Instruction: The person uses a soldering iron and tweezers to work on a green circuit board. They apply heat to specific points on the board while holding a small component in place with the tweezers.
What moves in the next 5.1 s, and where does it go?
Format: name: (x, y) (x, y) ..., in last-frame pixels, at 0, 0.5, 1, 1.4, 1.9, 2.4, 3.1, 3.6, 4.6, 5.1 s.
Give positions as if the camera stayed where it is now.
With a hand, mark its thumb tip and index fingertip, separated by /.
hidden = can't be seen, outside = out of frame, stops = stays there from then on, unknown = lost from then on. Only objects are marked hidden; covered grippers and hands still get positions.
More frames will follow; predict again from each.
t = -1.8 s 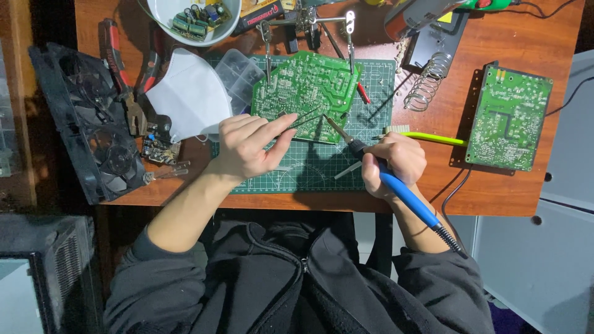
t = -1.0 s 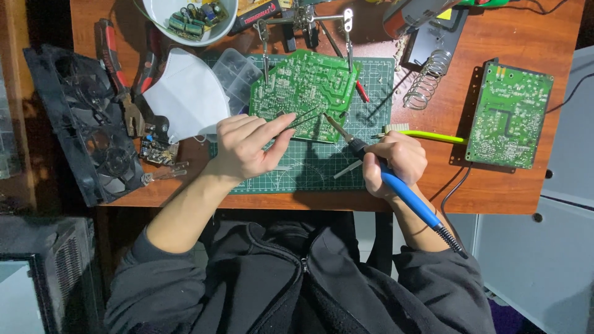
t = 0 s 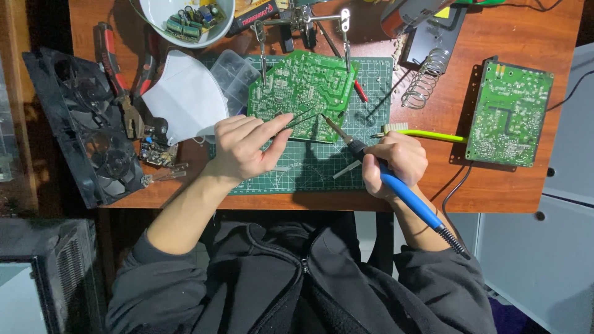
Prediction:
blue-handled soldering iron: (393, 183) (390, 182) (391, 182) (394, 181) (404, 182) (408, 194) (404, 195) (404, 192) stops
black tweezers: (297, 121) (295, 120) (297, 121) (296, 121) (291, 122) (289, 126) (311, 165) (305, 162) (316, 162) (304, 161)
left hand: (288, 130)/(295, 117) (286, 129)/(294, 117) (288, 131)/(295, 117) (288, 131)/(295, 118) (286, 131)/(290, 122) (282, 136)/(277, 133) (309, 169)/(308, 164) (302, 168)/(300, 165) (312, 167)/(313, 162) (301, 168)/(302, 160)
right hand: (366, 157)/(368, 159) (363, 155)/(364, 158) (363, 154)/(362, 155) (366, 154)/(367, 156) (381, 154)/(376, 152) (383, 163)/(380, 156) (383, 168)/(379, 155) (383, 168)/(378, 155) (381, 166)/(377, 155) (376, 168)/(374, 158)

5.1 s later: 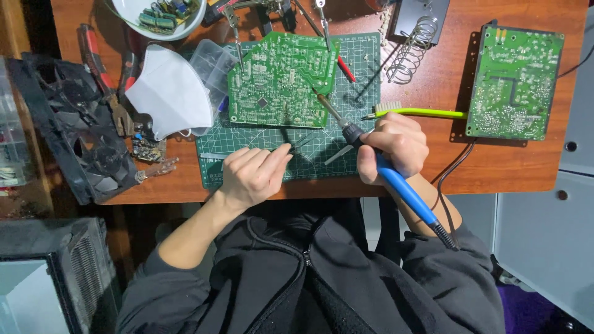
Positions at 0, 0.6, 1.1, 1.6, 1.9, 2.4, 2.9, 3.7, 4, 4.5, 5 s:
black tweezers: (292, 148) (293, 149) (292, 151) (293, 150) (291, 150) (266, 125) (275, 124) stops
left hand: (290, 156)/(291, 147) (287, 155)/(291, 149) (286, 154)/(291, 148) (286, 155)/(292, 148) (285, 154)/(290, 149) (261, 128)/(268, 120) (267, 131)/(275, 122) stops
right hand: (359, 150)/(359, 140) (361, 146)/(359, 138) (358, 146)/(357, 138) (358, 146)/(357, 138) (360, 146)/(358, 138) (371, 143)/(369, 134) (366, 145)/(364, 142) (356, 146)/(359, 149) (351, 145)/(356, 151) stops

